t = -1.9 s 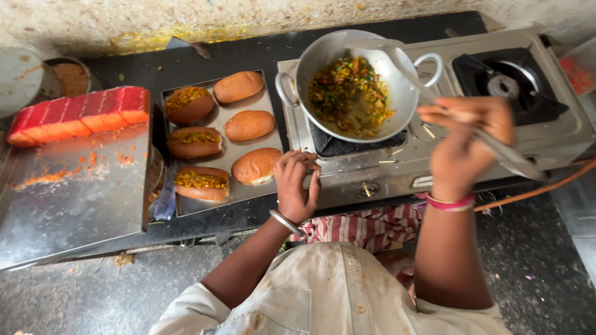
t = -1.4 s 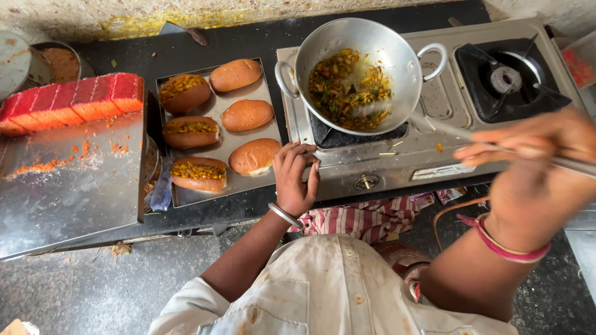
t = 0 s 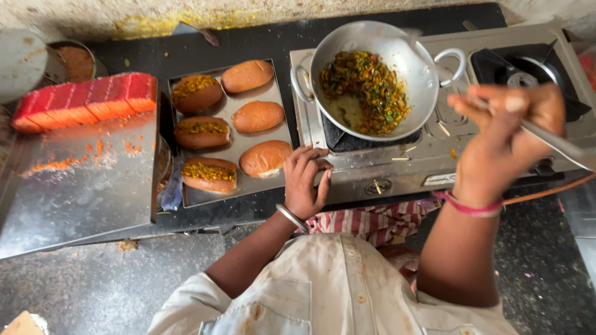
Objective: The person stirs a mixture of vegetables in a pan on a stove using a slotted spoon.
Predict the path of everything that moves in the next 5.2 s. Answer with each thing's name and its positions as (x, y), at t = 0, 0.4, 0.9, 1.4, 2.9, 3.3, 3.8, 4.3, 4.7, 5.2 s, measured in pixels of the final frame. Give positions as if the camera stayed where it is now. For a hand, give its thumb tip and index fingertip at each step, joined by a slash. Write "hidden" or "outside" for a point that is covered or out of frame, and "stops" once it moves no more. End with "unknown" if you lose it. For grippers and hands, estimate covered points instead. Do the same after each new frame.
long metal slotted spoon: (461, 94) (436, 93) (419, 123) (407, 110) (433, 113) (441, 112) (448, 109) (454, 113) (461, 139) (461, 117)
right hand: (518, 93)/(500, 104) (483, 103)/(472, 112) (482, 127)/(462, 125) (455, 115)/(443, 117) (466, 122)/(447, 117) (456, 112)/(445, 110) (479, 108)/(464, 112) (496, 114)/(487, 119) (539, 141)/(518, 148) (524, 104)/(514, 115)

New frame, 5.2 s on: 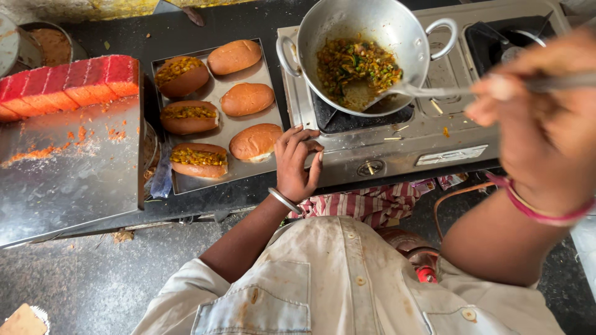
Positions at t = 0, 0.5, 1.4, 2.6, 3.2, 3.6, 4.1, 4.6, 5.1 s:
long metal slotted spoon: (454, 91) (461, 51) (488, 83) (455, 48) (455, 82) (437, 84) (446, 87) (450, 90) (445, 88)
right hand: (519, 74)/(509, 87) (468, 51)/(475, 50) outside/(575, 65) (491, 21)/(489, 27) (519, 69)/(512, 75) (484, 70)/(478, 79) (488, 78)/(484, 83) (520, 86)/(512, 89) (462, 78)/(467, 83)

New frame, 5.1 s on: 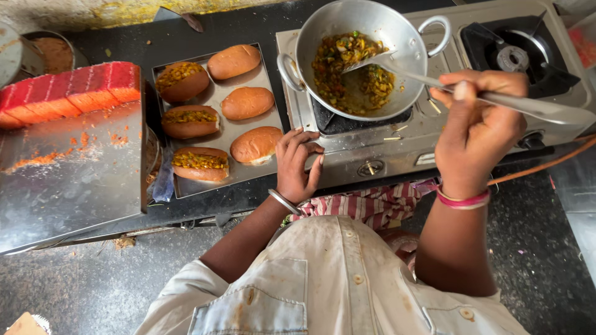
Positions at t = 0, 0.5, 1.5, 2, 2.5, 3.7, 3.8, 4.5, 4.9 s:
long metal slotted spoon: (441, 87) (435, 84) (435, 62) (436, 73) (446, 81) (438, 92) (441, 95) (428, 81) (464, 87)
left hand: (320, 157)/(319, 150) (320, 156)/(319, 149) (323, 161)/(321, 151) (324, 160)/(321, 150) (324, 160)/(321, 151) (323, 160)/(319, 151) (320, 157)/(316, 149) (308, 155)/(311, 136) (311, 132)/(300, 134)
right hand: (458, 78)/(463, 83) (495, 81)/(491, 86) (465, 49)/(476, 51) (472, 70)/(476, 73) (535, 101)/(540, 82) (510, 94)/(502, 92) (532, 107)/(524, 103) (474, 83)/(477, 90) (570, 101)/(529, 102)

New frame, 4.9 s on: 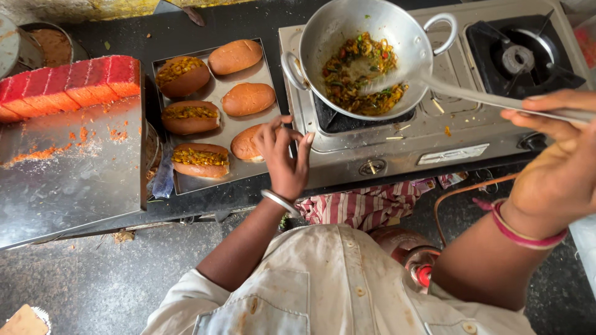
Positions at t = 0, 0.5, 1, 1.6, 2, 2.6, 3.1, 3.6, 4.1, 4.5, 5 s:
long metal slotted spoon: (470, 95) (457, 66) (464, 84) (465, 49) (486, 80) (459, 48) (462, 97) (436, 82) (449, 111) (444, 93) (452, 109)
left hand: (311, 135)/(300, 136) (307, 140)/(309, 122) (307, 142)/(307, 125) (306, 142)/(310, 129) (306, 143)/(312, 129) (305, 145)/(311, 131) (302, 146)/(311, 131) (301, 152)/(309, 138) stops
right hand: (582, 114)/(538, 112) (548, 84)/(545, 78) (562, 94)/(556, 95) (538, 50)/(540, 46) (594, 70)/(584, 72) (499, 50)/(502, 47) (560, 97)/(552, 91) (474, 82)/(478, 84) (529, 118)/(525, 108) (482, 85)/(482, 83) (520, 105)/(518, 108)

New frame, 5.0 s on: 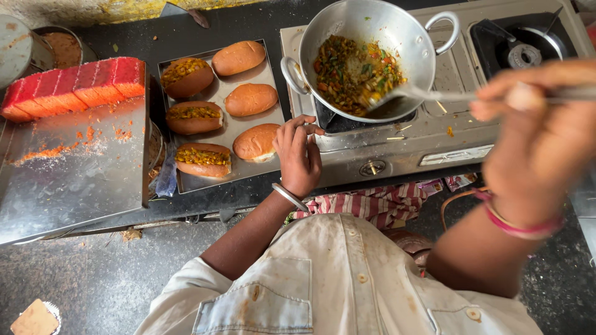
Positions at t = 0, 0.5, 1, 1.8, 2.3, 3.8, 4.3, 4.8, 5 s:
long metal slotted spoon: (460, 97) (452, 60) (476, 102) (458, 81) (438, 72) (423, 63) (425, 66) (438, 85) (421, 74)
right hand: (528, 90)/(527, 93) (496, 57)/(496, 60) (551, 106)/(551, 107) (534, 90)/(540, 98) (489, 71)/(493, 78) (463, 73)/(467, 72) (466, 75)/(468, 74) (501, 92)/(510, 86) (467, 92)/(476, 86)

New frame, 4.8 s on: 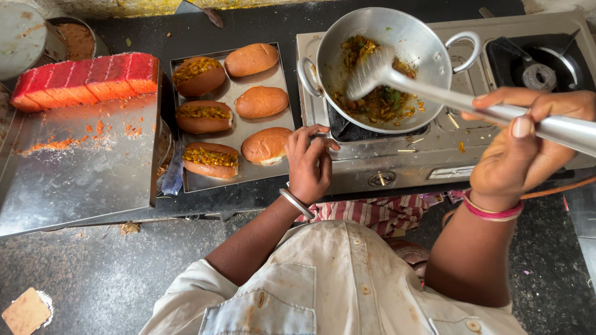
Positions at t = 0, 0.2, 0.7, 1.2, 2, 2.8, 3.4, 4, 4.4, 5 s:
long metal slotted spoon: (456, 100) (439, 88) (460, 102) (461, 108) (475, 114) (486, 120) (464, 92) (454, 82) (464, 65) (464, 72)
right hand: (521, 112)/(530, 106) (486, 109)/(495, 104) (533, 127)/(550, 110) (531, 137)/(544, 111) (534, 116)/(537, 117) (589, 141)/(566, 134) (517, 98)/(535, 97) (500, 89)/(508, 92) (523, 85)/(526, 88) (518, 86)/(521, 88)

